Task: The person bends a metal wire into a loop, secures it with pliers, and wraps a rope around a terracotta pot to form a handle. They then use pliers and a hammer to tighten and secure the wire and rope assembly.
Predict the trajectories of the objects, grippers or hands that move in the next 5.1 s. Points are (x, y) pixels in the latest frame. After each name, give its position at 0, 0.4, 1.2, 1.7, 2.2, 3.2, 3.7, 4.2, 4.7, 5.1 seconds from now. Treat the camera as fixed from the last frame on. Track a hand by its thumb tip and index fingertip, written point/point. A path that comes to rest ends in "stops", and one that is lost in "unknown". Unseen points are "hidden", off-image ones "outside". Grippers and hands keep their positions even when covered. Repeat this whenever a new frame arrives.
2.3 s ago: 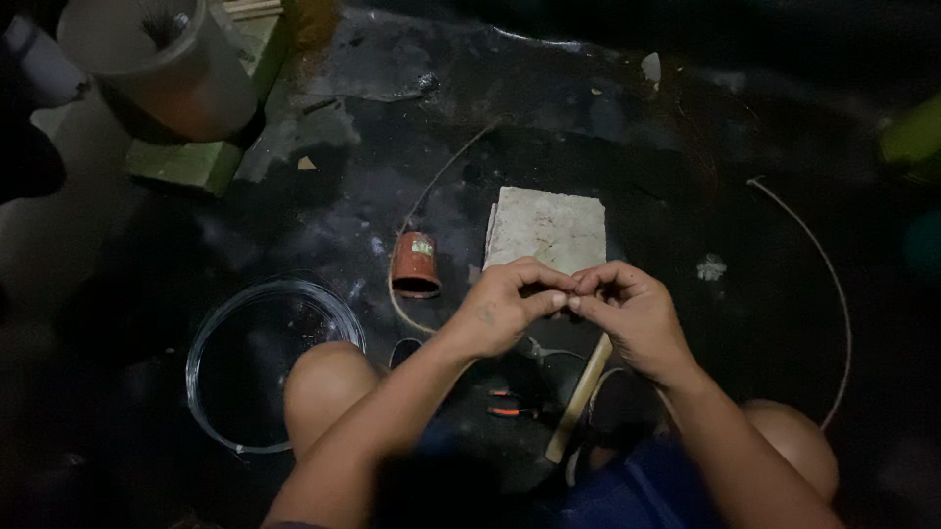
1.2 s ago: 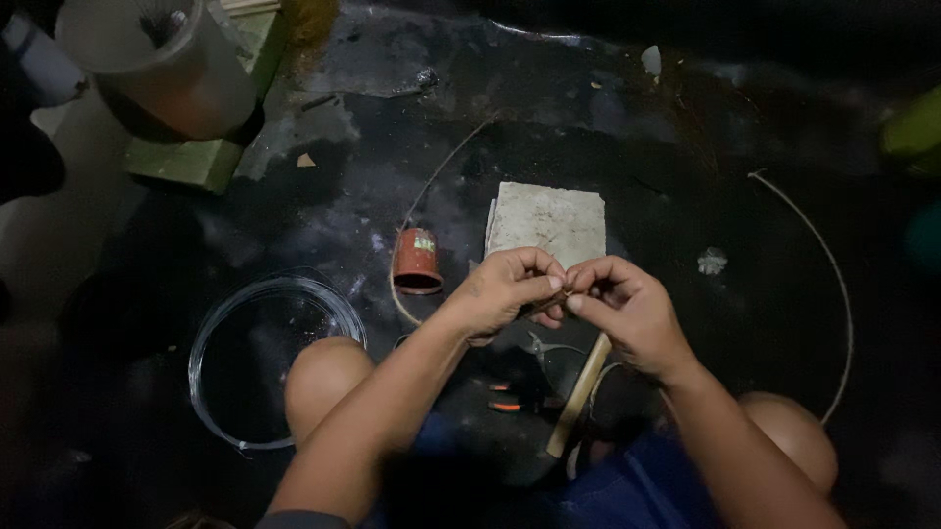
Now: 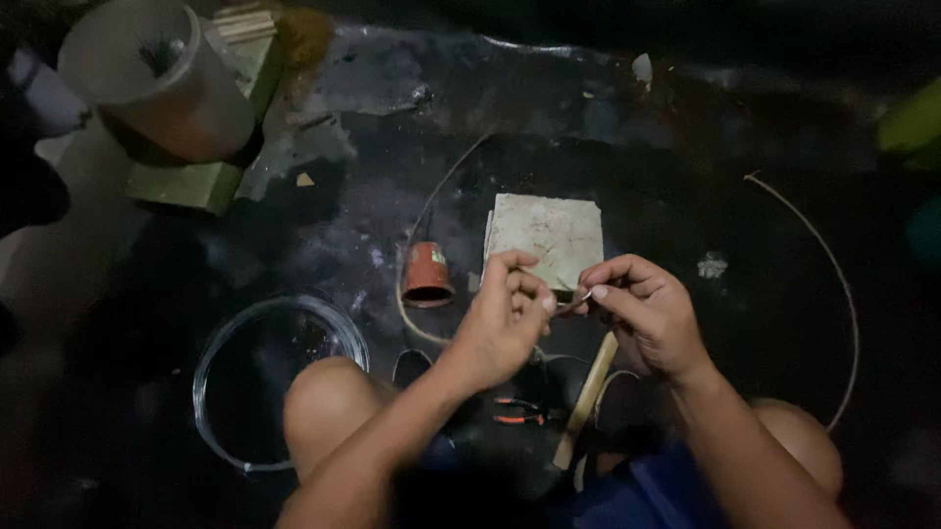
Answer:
stiff fiber rope: (400, 287) (397, 289) (390, 297) (386, 293) (389, 292) (390, 291) (393, 290) (395, 283) (524, 183) (442, 230)
small bent metal wire clip: (585, 295) (563, 285) (538, 279) (538, 274) (546, 276) (555, 261) (559, 262) (560, 279) (489, 179) (404, 137)
left hand: (550, 296)/(533, 256) (535, 295)/(541, 280) (541, 293)/(538, 279) (530, 284)/(526, 273) (539, 285)/(539, 273) (538, 273)/(548, 258) (527, 280)/(554, 256) (547, 285)/(555, 271) (478, 191)/(486, 187) (400, 146)/(409, 144)
right hand: (598, 288)/(591, 278) (557, 295)/(539, 277) (554, 279)/(542, 277) (536, 305)/(523, 300) (559, 296)/(540, 280) (557, 301)/(555, 288) (580, 289)/(562, 293) (585, 307)/(563, 303) (561, 301)/(560, 277) (525, 379)/(553, 350)

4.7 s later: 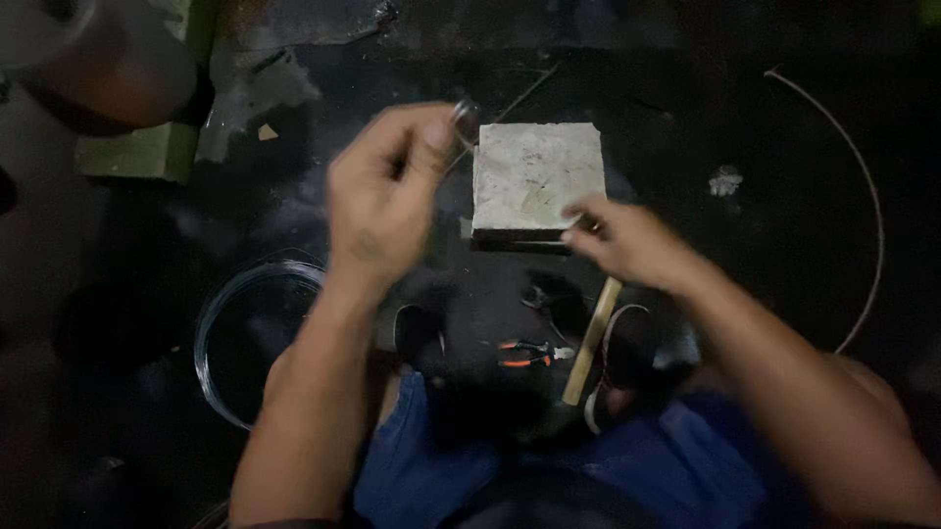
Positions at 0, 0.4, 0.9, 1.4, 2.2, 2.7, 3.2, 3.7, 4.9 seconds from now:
gray metal pliers: (551, 309) (551, 309) (547, 305) (544, 309) (489, 196) (503, 204) (505, 209) (510, 208) (512, 246)
stiff fiber rope: (504, 112) (417, 180) (392, 219) (405, 229) (438, 175) (515, 100) (448, 163) stops
small bent metal wire clip: (462, 112) (356, 69) (326, 82) (303, 89) (421, 132) (467, 162) (466, 179) (468, 175) (469, 209)
left hand: (449, 129)/(461, 122) (352, 81)/(364, 77) (325, 102)/(332, 93) (299, 104)/(312, 100) (409, 155)/(412, 143) (454, 187)/(453, 168) (455, 195)/(456, 180) (458, 194)/(462, 176) (459, 221)/(469, 197)
right hand: (561, 241)/(558, 214) (530, 322)/(557, 289) (553, 316)/(561, 305) (543, 317)/(547, 307) (501, 239)/(485, 240) (517, 241)/(488, 231) (517, 242)/(492, 242) (526, 243)/(496, 216) (509, 275)/(523, 307)

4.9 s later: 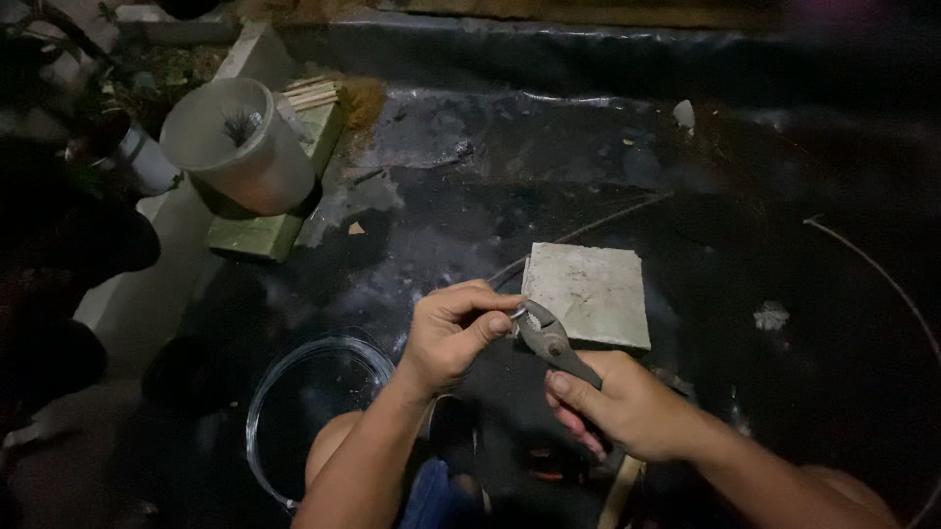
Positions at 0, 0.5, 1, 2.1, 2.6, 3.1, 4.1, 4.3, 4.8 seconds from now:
gray metal pliers: (554, 350) (552, 352) (541, 352) (560, 310) (575, 319) stops
stiff fiber rope: (509, 269) (511, 271) (516, 268) (568, 230) (564, 226) stops
small bent metal wire clip: (519, 313) (516, 312) (512, 309) (520, 283) (537, 298) (549, 303) stops
left hand: (510, 322)/(520, 302) (507, 320)/(517, 303) (504, 318)/(527, 304) (504, 299)/(517, 276) (529, 321)/(543, 283) (540, 329)/(551, 292) (551, 328)/(558, 301) stops
right hand: (549, 377)/(560, 410) (541, 382)/(552, 417) (533, 384)/(545, 424) (597, 372)/(562, 279) (614, 387)/(580, 281) (607, 367)/(597, 285) (616, 355)/(592, 300) (616, 357)/(591, 303) (608, 349)/(583, 294)

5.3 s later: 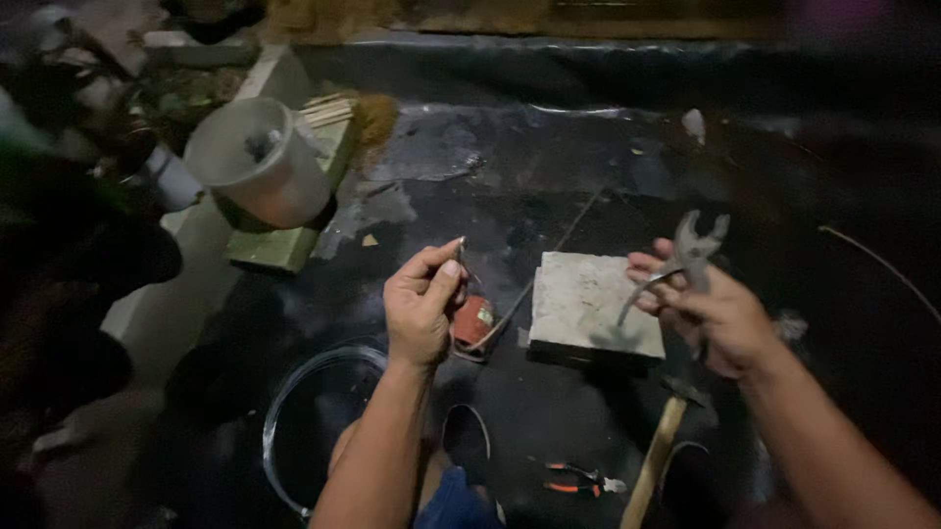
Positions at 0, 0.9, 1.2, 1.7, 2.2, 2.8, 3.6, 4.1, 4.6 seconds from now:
terracotta-colored flower pot: (472, 323) (472, 323) (472, 323) (472, 323) (472, 323) (461, 308) (530, 196) (476, 207) (482, 227)
gray metal pliers: (688, 266) (618, 425) (619, 428) stops
stiff fiber rope: (496, 329) (442, 343) (416, 320) (652, 330) (841, 254) (830, 260) (622, 347) (599, 359) (694, 371)
small bent metal wire clip: (460, 242) (296, 242) (174, 302) hidden hidden hidden hidden hidden hidden
left hand: (452, 264)/(460, 247) (294, 242)/(296, 232) (175, 317)/(193, 302) (370, 50)/(407, 57) (472, 245)/(474, 270) (467, 274)/(454, 264) (493, 197)/(510, 156) (445, 201)/(486, 170) (428, 211)/(480, 180)
right hand: (668, 292)/(663, 244) (614, 431)/(626, 419) (586, 372)/(597, 344) (582, 323)/(581, 300) (839, 228)/(830, 221) (838, 250)/(821, 241) (629, 349)/(618, 338) (608, 366)/(596, 347) (613, 371)/(598, 346)

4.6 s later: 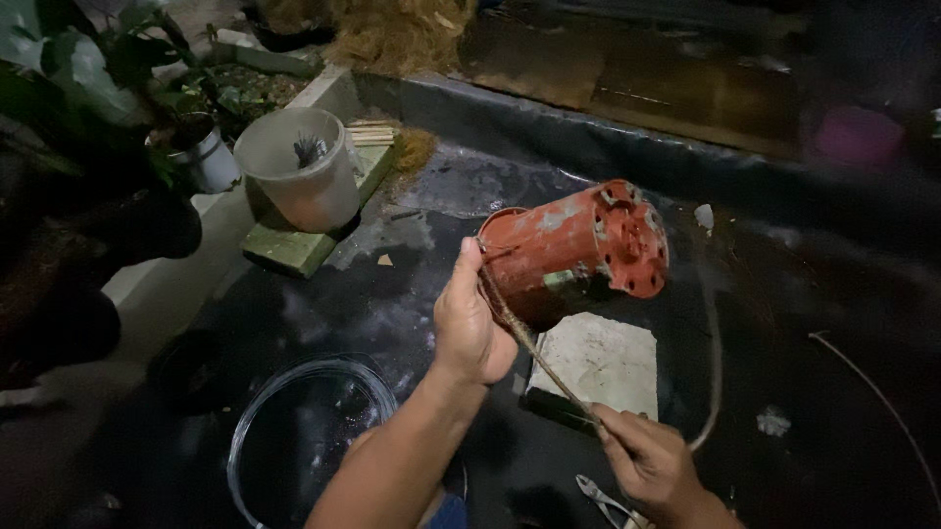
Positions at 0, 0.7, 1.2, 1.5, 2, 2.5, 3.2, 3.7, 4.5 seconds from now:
terracotta-colored flower pot: (570, 259) (604, 292) (635, 367) (633, 410) (633, 463) (605, 374) (579, 223) (525, 184) (546, 182)
stiff fiber rope: (691, 444) (698, 392) (705, 358) (703, 366) (715, 362) (698, 326) (619, 212) (599, 205) (525, 242)
small bent metal wire clip: hidden hidden hidden hidden hidden hidden hidden (527, 249) (504, 248)
left hand: (469, 242)/(521, 225) (490, 263)/(546, 258) (536, 312)/(576, 325) (568, 358)/(586, 392) (595, 455)/(564, 467) (612, 457)/(579, 445) (575, 302)/(551, 297) (536, 255)/(511, 260) (513, 252)/(496, 265)
right hand: (606, 433)/(595, 405) (622, 411)/(614, 398) (639, 433)/(640, 389) (641, 416)/(631, 398) (641, 403)/(641, 394) (715, 339)/(718, 324) (657, 245)/(641, 203) (617, 242)/(613, 206) (551, 286)/(542, 242)

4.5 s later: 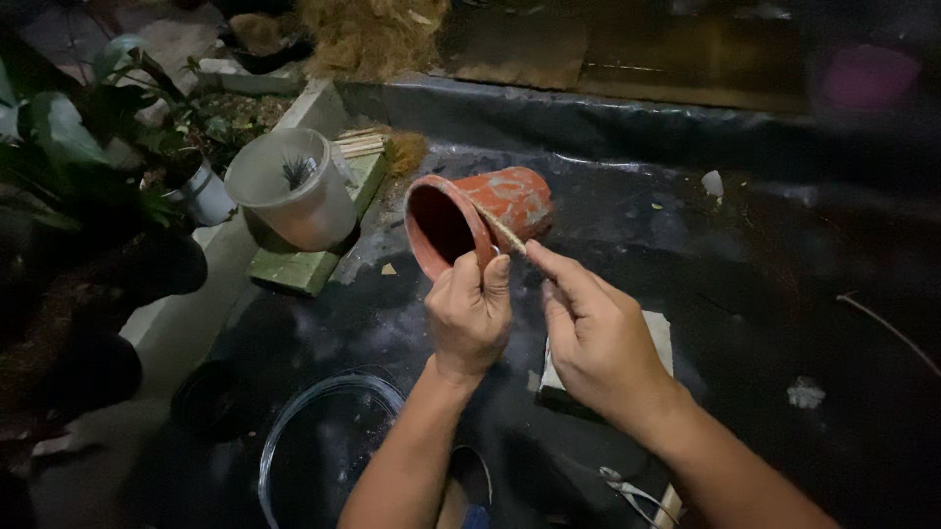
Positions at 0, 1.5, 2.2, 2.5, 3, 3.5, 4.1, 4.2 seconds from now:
terracotta-colored flower pot: (478, 219) (517, 244) (530, 232) (539, 236) (544, 239) (545, 240) (466, 257) (459, 266)
stiff fiber rope: (515, 244) (474, 256) (522, 276) (536, 282) (549, 283) (561, 285) (737, 275) (748, 277)
small bent metal wire clip: (496, 251) hidden (526, 282) (540, 285) (552, 289) (561, 289) (735, 266) (745, 268)
left hand: (504, 256)/(490, 270) (478, 264)/(505, 282) (534, 291)/(527, 297) (543, 295)/(538, 310) (559, 301)/(550, 302) (562, 298)/(547, 297) (452, 253)/(445, 251) (471, 255)/(462, 263)
right hand: (545, 288)/(531, 244) (501, 328)/(499, 280) (542, 324)/(533, 292) (553, 325)/(543, 293) (569, 320)/(558, 291) (575, 310)/(566, 283) (750, 272)/(737, 253) (767, 278)/(752, 259)

